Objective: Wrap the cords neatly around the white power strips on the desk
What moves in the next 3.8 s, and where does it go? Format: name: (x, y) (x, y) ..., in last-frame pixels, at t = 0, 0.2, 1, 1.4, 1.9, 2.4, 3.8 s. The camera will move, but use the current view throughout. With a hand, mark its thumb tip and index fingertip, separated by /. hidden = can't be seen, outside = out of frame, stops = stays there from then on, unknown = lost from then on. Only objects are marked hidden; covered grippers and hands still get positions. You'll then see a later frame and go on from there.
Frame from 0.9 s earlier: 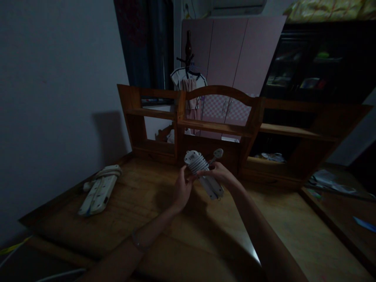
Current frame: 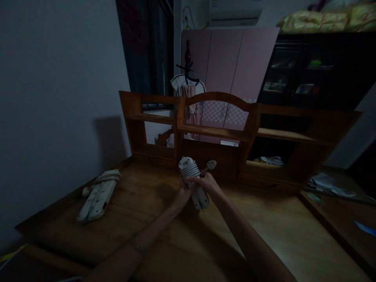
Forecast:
left hand: (198, 182)/(188, 170) (198, 182)/(184, 170) (196, 181)/(176, 166) (196, 181)/(177, 166) (200, 184)/(184, 167) (198, 184)/(181, 166) (190, 180)/(178, 169)
right hand: (190, 178)/(192, 178) (189, 178)/(192, 178) (192, 181)/(195, 186) (200, 177)/(198, 166) (204, 178)/(199, 167) (203, 177)/(197, 161) (195, 176)/(190, 170)

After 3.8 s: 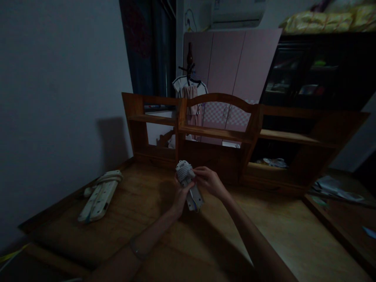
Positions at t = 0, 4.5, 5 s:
white power strip with grey cord: (189, 185) (301, 217) (301, 217)
white power strip with cream cord: (100, 196) (100, 196) (141, 189)
left hand: (192, 182)/(179, 171) (119, 177)/(111, 170) unknown
right hand: (196, 178)/(191, 172) (254, 234)/(242, 219) (230, 213)/(222, 206)

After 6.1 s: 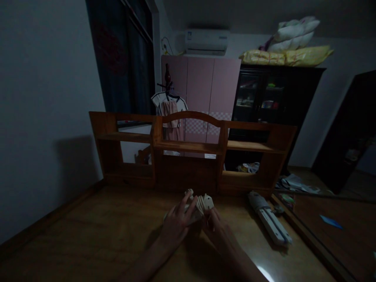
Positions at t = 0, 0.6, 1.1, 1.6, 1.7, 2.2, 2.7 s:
white power strip with cream cord: (193, 208) (196, 208) (201, 219) (201, 224) (201, 225) (182, 200) (199, 219)
left hand: (184, 218)/(197, 198) (192, 222)/(182, 192) (199, 235)/(196, 203) (195, 238)/(201, 208) (194, 238)/(201, 209) (186, 209)/(177, 194) (197, 235)/(192, 204)
right hand: (206, 220)/(204, 219) (215, 210)/(214, 213) (225, 203)/(224, 203) (227, 203)/(225, 203) (233, 202)/(232, 200) (228, 201)/(226, 204) (211, 216)/(207, 216)

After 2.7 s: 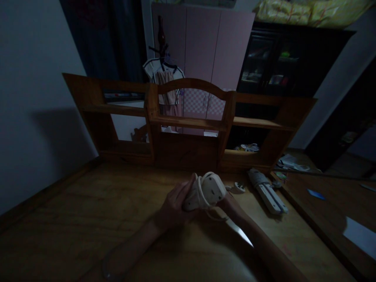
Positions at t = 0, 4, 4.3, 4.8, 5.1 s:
white power strip with cream cord: (201, 193) (217, 231) (218, 223) (211, 217) (192, 184)
left hand: (199, 207)/(195, 180) (206, 237)/(215, 214) (207, 237)/(214, 207) (200, 229)/(209, 197) (193, 195)/(186, 172)

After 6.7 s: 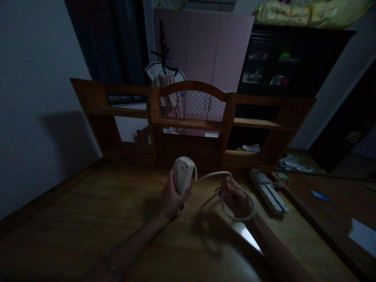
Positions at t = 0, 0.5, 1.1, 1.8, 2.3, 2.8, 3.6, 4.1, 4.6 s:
white power strip with cream cord: (183, 180) (185, 180) (175, 180) (179, 182) stops
left hand: (191, 186)/(175, 167) (192, 185)/(177, 164) (186, 183)/(166, 165) (187, 182)/(168, 164) (187, 184)/(165, 164) (187, 185)/(170, 164) (188, 186)/(169, 165) (187, 187)/(164, 167) (188, 187)/(168, 166)
right hand: (227, 186)/(227, 183) (227, 185)/(228, 185) (228, 183)/(229, 186) (233, 179)/(232, 184) (237, 178)/(234, 180) (241, 173)/(234, 176) (226, 180)/(224, 170) (225, 181)/(221, 180) (225, 181)/(221, 182)

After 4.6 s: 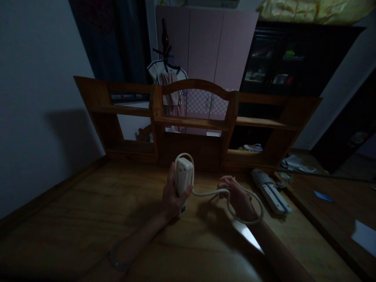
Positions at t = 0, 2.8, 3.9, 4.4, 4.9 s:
white power strip with cream cord: (183, 181) (173, 182) (194, 196) (198, 237) (212, 239)
left hand: (190, 186)/(171, 165) (183, 185)/(152, 156) (197, 210)/(184, 169) (193, 248)/(210, 219) (202, 253)/(202, 200)
right hand: (227, 180)/(223, 181) (191, 200)/(187, 180) (213, 219)/(208, 218) (216, 232)/(215, 221) (210, 199)/(208, 199)

